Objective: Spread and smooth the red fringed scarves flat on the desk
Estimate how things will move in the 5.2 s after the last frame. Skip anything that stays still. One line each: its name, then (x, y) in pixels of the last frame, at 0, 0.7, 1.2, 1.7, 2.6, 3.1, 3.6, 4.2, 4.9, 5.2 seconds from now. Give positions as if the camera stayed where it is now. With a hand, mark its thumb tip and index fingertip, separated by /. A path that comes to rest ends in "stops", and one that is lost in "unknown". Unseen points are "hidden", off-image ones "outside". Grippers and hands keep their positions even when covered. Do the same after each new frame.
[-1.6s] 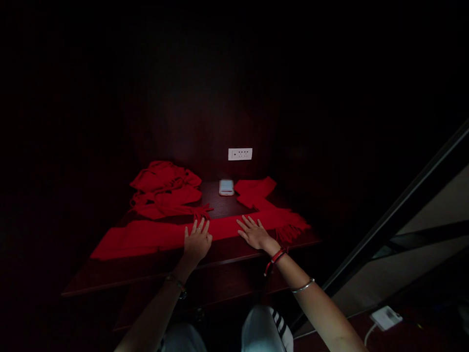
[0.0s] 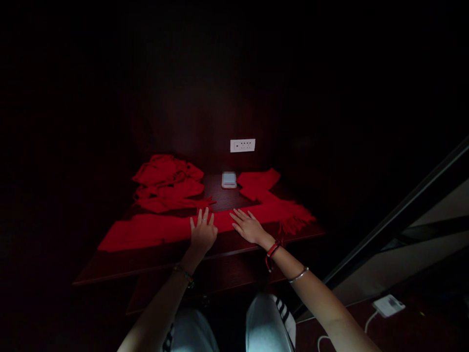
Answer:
left hand: (214, 227)/(216, 215) (234, 235)/(231, 221) (214, 230)/(202, 220) (212, 224)/(210, 213) (211, 228)/(217, 218) (211, 227)/(214, 215) (187, 230)/(185, 219) (173, 231)/(175, 217) (147, 245)/(138, 221) (198, 239)/(203, 225)
right hand: (234, 225)/(231, 214) (236, 223)/(233, 214) (235, 222)/(233, 214) (219, 223)/(218, 213) (232, 223)/(231, 212) (233, 220)/(232, 209) (229, 225)/(227, 214) (230, 226)/(228, 215) (230, 226)/(228, 216) (234, 228)/(230, 219)

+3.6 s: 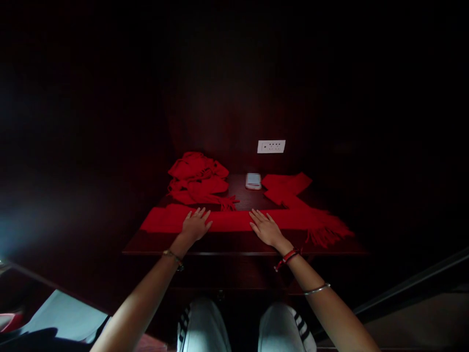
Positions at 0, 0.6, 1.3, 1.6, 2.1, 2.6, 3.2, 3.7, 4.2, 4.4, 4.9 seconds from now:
long red fringed scarf: (236, 220) (233, 222) (235, 222) (237, 221) (237, 219) (236, 218) (235, 216) (241, 214) (246, 209) (253, 202) (259, 214)
left hand: (211, 222)/(209, 212) (199, 221)/(201, 209) (176, 230)/(171, 208) (220, 232)/(226, 220) (223, 222)/(228, 222) (228, 225)/(232, 218) (237, 210)/(238, 208) (249, 206)/(253, 205) (254, 198)/(260, 193) (271, 187)/(276, 181) (308, 206)/(312, 198)
right hand: (251, 224)/(250, 213) (252, 225)/(250, 214) (252, 225)/(250, 215) (257, 228)/(252, 219) (256, 232)/(252, 223) (253, 225)/(248, 218) (254, 225)/(250, 221) (258, 220)/(254, 214) (267, 216)/(263, 207) (284, 207)/(280, 197) (326, 221)/(315, 210)

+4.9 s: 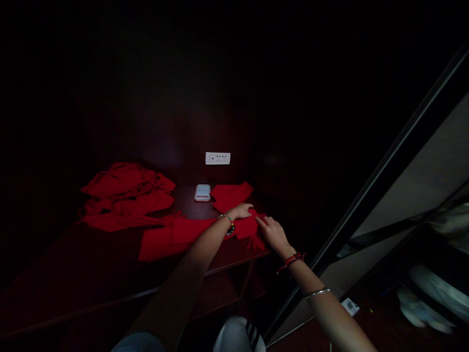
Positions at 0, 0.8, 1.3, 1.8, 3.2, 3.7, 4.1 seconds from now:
long red fringed scarf: (209, 230) (208, 234) (201, 235) (193, 240) (193, 239) (187, 242) (185, 243)
left hand: (251, 214)/(254, 207) (163, 258)/(163, 235) (137, 244)/(143, 238) (91, 271)/(86, 252) unknown
right hand: (264, 226)/(256, 217) (223, 240)/(220, 229) (224, 241)/(222, 231) stops

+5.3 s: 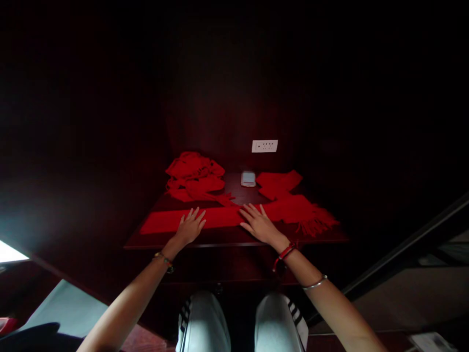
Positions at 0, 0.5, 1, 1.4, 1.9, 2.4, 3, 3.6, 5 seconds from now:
left hand: (204, 221)/(205, 211) (181, 223)/(176, 213) (190, 217)/(183, 209) (180, 219)/(170, 210) (194, 213)/(185, 205) (207, 216)/(199, 204) (180, 220)/(171, 212) (172, 219)/(163, 213) (196, 223)/(204, 214)
right hand: (241, 224)/(239, 210) (254, 222)/(260, 210) (224, 225)/(226, 212) (273, 219)/(282, 206) (275, 211)/(274, 201) (252, 212)/(250, 199) (255, 220)/(256, 209) (251, 220)/(249, 208) (295, 204)/(291, 201)

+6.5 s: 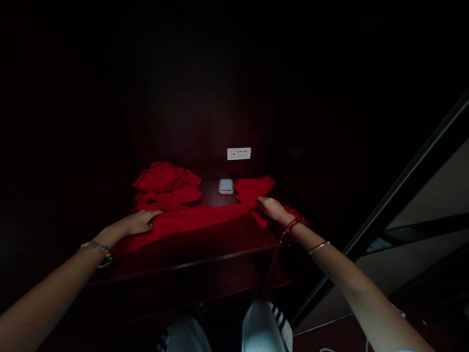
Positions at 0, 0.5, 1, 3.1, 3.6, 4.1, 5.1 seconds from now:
long red fringed scarf: (207, 216) (205, 209) (207, 213) (208, 217) (210, 213) (210, 212) (183, 216)
left hand: (150, 224)/(163, 214) (137, 210)/(138, 215) (144, 220)/(140, 218) (132, 217)/(135, 217) unknown
right hand: (259, 205)/(256, 204) (273, 196)/(271, 197) (256, 198)/(255, 197) (276, 194)/(270, 190) (276, 187)/(275, 188) (270, 190)/(269, 189) (231, 211)/(223, 196)

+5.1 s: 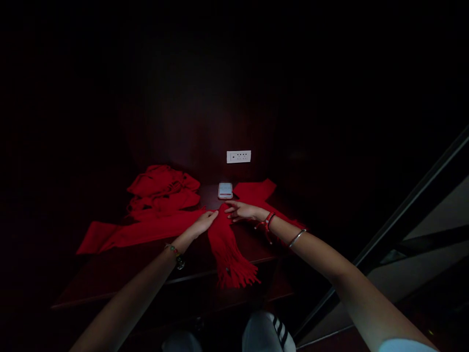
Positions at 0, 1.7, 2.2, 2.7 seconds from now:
long red fringed scarf: (180, 224) (164, 210) (183, 185) (195, 232)
right hand: (230, 218)/(223, 201) (198, 228)/(198, 224) (240, 193)/(236, 190) (252, 229)/(249, 224)

